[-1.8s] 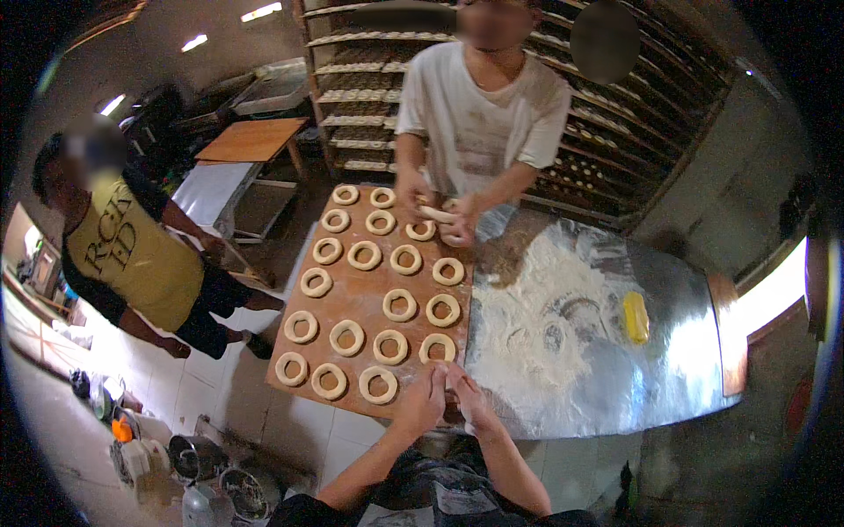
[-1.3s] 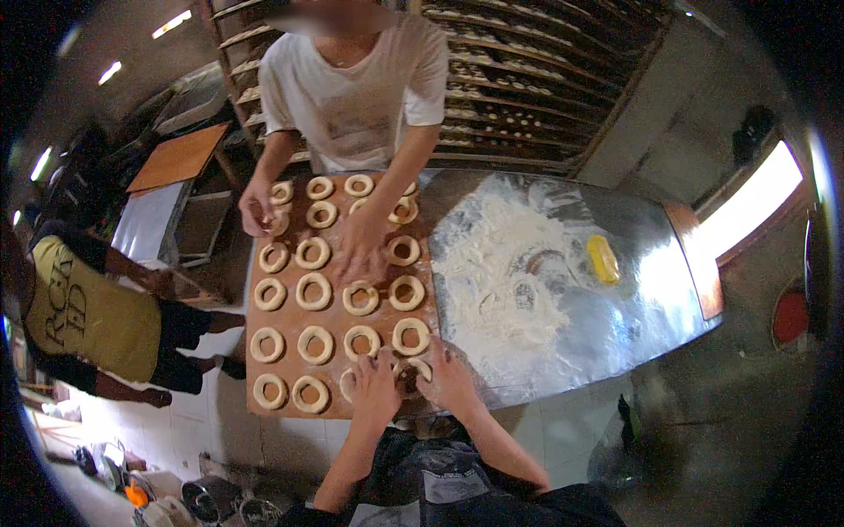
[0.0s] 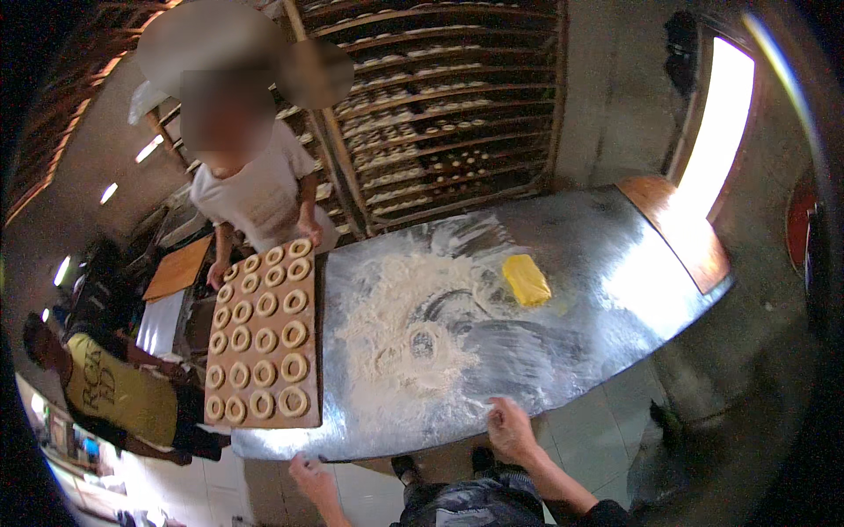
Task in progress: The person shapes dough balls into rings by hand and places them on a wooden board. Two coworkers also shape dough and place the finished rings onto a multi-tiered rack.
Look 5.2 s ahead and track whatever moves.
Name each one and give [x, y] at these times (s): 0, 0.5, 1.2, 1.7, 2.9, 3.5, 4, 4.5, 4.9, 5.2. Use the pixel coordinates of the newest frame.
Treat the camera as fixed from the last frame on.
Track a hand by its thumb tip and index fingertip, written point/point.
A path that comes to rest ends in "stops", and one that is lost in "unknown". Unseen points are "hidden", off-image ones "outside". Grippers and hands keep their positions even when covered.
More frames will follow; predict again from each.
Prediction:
left hand: [312, 464]/[299, 454] [315, 432]/[302, 427] [310, 428]/[303, 422] [310, 425]/[299, 421] [313, 429]/[306, 423] [319, 427]/[307, 422] [322, 427]/[306, 423] [313, 428]/[298, 426] [287, 468]/[281, 465] [332, 515]/[326, 514]
right hand: [491, 418]/[491, 403] [580, 365]/[580, 358] [576, 366]/[578, 361] [572, 366]/[577, 362] [573, 365]/[576, 360] [570, 364]/[575, 361] [572, 364]/[576, 361] [573, 364]/[576, 359] [575, 362]/[578, 360] [580, 359]/[581, 357]

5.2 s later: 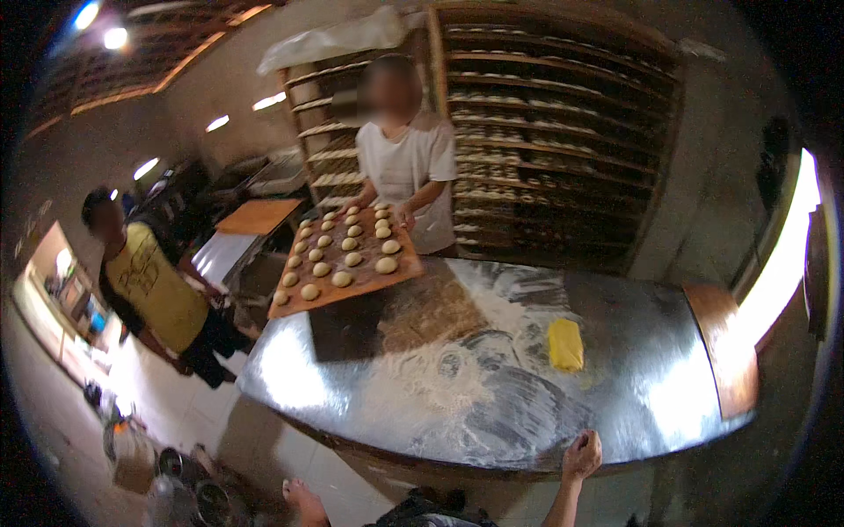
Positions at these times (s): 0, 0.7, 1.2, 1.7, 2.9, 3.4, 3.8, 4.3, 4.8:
piece of dough: [386, 265] [386, 265] [328, 393] [421, 404] [443, 392] stops
piece of dough: [390, 246] [390, 246] [390, 246] [390, 246] [390, 246] [390, 246] [469, 388] stops
piece of dough: [342, 278] [342, 278] [281, 377] [390, 404] [400, 395] stops
left hand: [292, 481]/[288, 478] [264, 436]/[257, 426] [284, 379]/[275, 376] [389, 410]/[394, 398] [440, 358]/[443, 338] [422, 378]/[414, 355] [438, 389]/[433, 379] [459, 403]/[452, 398] [466, 397]/[460, 393]
right hand: [584, 438]/[586, 436] [498, 425]/[495, 419] [327, 391]/[339, 382] [415, 404]/[427, 396] [479, 369]/[489, 354] [432, 377]/[442, 348] [470, 388]/[477, 380] [468, 397]/[478, 377] [473, 400]/[480, 375]

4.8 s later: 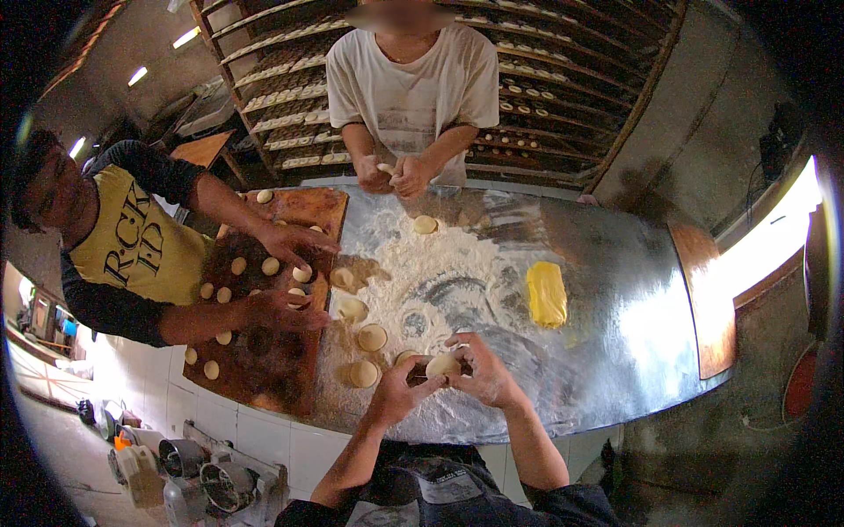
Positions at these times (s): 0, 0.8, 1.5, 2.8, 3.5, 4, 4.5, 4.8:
piece of dough: [443, 366] [377, 365] [296, 378] [293, 391] stops
piece of dough: [363, 374] [363, 374] [363, 374] [363, 374] [355, 375] [372, 375] [400, 388] [383, 383]
left hand: [438, 377]/[431, 368] [374, 371]/[369, 352] [311, 377]/[309, 368] [297, 383]/[284, 351] [352, 381]/[353, 365] [370, 377]/[364, 357] [386, 371]/[377, 356] [383, 369]/[378, 361]
right hand: [446, 380]/[451, 345] [399, 362]/[395, 345] [332, 390]/[329, 357] [318, 383]/[332, 355] [366, 375]/[380, 364] [380, 372]/[389, 341] [396, 363]/[394, 344] [394, 381]/[384, 347]

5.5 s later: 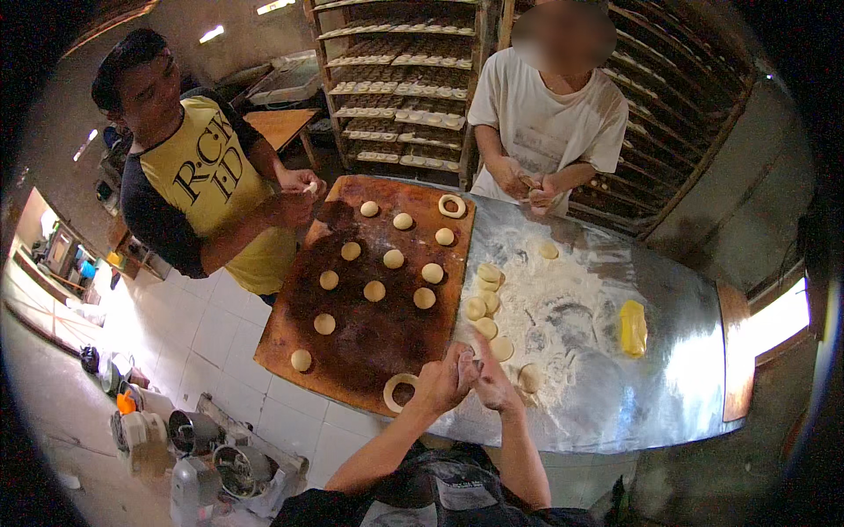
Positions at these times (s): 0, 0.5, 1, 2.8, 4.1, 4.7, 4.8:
piece of dough: [530, 378] [530, 378] [499, 349] [541, 384] [353, 379] stops
piece of dough: [473, 362] [416, 345] stops
piece of dough: [501, 348] [501, 348] [501, 348] [501, 348] [501, 348] [525, 358] [529, 360]
piece of dough: [301, 360] [301, 360] [301, 360] [301, 360] [301, 360] [313, 361] [346, 360]
left hand: [469, 359]/[464, 348] [416, 307]/[401, 287] [415, 343]/[405, 310] [523, 366]/[521, 365] [345, 377]/[325, 348] [326, 366]/[313, 349] [359, 369]/[348, 350]
right hand: [480, 360]/[473, 339] [440, 318]/[469, 302] [485, 359]/[512, 340] [541, 369]/[530, 347] [364, 376]/[372, 336] [505, 345]/[513, 329] [495, 349]/[503, 330]

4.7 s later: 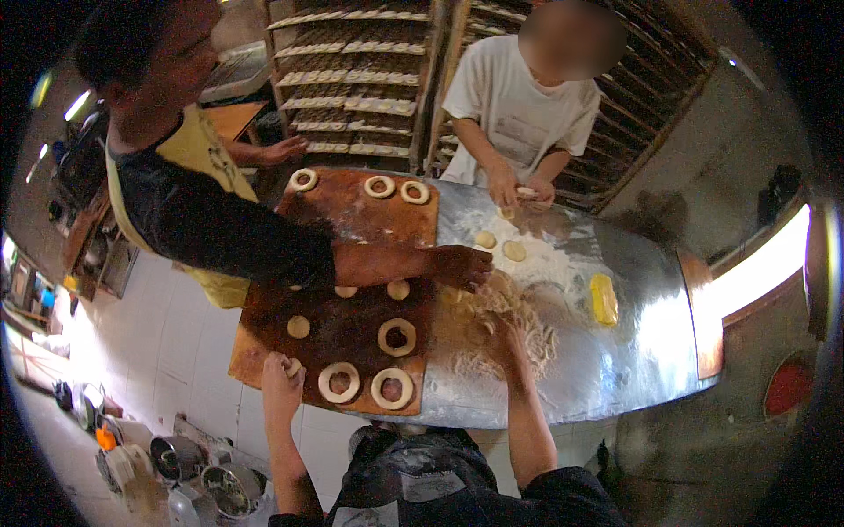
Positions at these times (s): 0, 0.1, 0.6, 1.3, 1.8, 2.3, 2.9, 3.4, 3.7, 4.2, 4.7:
piece of dough: [502, 336] [507, 338] [531, 346] [532, 352] [515, 371] [413, 350] [345, 337] stops
piece of dough: [293, 368] [328, 362] [494, 347] hidden hidden [486, 351] [486, 351] [486, 351] [486, 351] [486, 349] [525, 360]
left hand: [306, 371]/[290, 355] [342, 370]/[327, 352] [497, 347]/[495, 333] [510, 352]/[509, 323] [474, 345]/[472, 338] [394, 337]/[392, 333] [338, 286]/[316, 274] [339, 337]/[325, 305] [341, 335]/[324, 302] [429, 346]/[416, 327] [510, 361]/[503, 354]
right hand: [482, 327]/[488, 310] [472, 332]/[478, 312] [524, 353]/[529, 328] [544, 341]/[523, 320] [536, 339]/[503, 330] [404, 335]/[399, 310] [364, 296]/[389, 262] [370, 335]/[384, 290] [479, 317]/[502, 292] [483, 341]/[488, 329] [516, 360]/[523, 335]

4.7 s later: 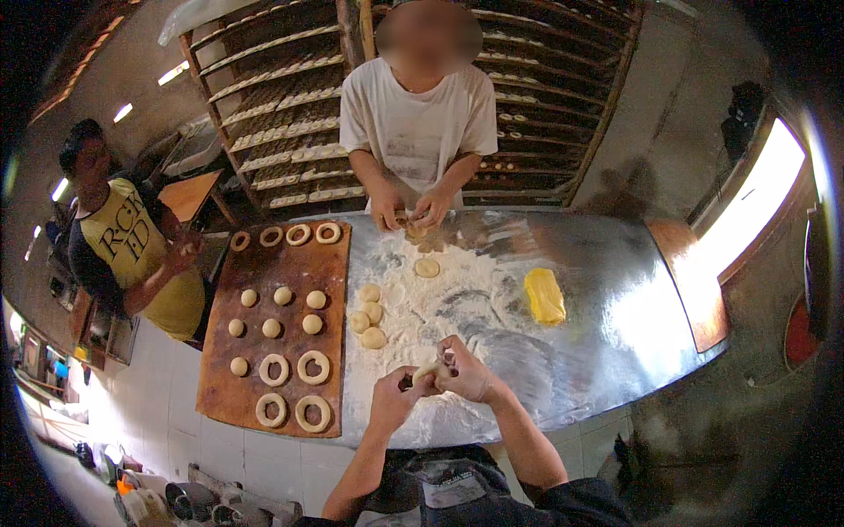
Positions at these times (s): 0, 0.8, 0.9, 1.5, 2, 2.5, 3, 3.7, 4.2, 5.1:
piece of dough: [429, 378] [450, 379] [428, 366] [369, 383] [259, 393] [234, 401] stops
piece of dough: [239, 366] [239, 366] [239, 366] [239, 366] [239, 366] [239, 366] [248, 367] [343, 371] [433, 367] [409, 356]
left hand: [424, 380]/[419, 373] [427, 364]/[418, 354] [419, 360]/[417, 356] [353, 375]/[345, 362] [265, 389]/[258, 378] [245, 399]/[216, 385] [254, 404]/[237, 384] [356, 368]/[352, 350] [397, 376]/[391, 357] [399, 365]/[395, 341]
right hand: [431, 378]/[439, 352] [453, 347]/[434, 345] [445, 350]/[429, 341] [393, 352]/[368, 344] [269, 372]/[267, 359] [253, 390]/[244, 352] [253, 372]/[257, 355] [434, 340]/[451, 316] [436, 357]/[446, 342] [422, 350]/[414, 343]

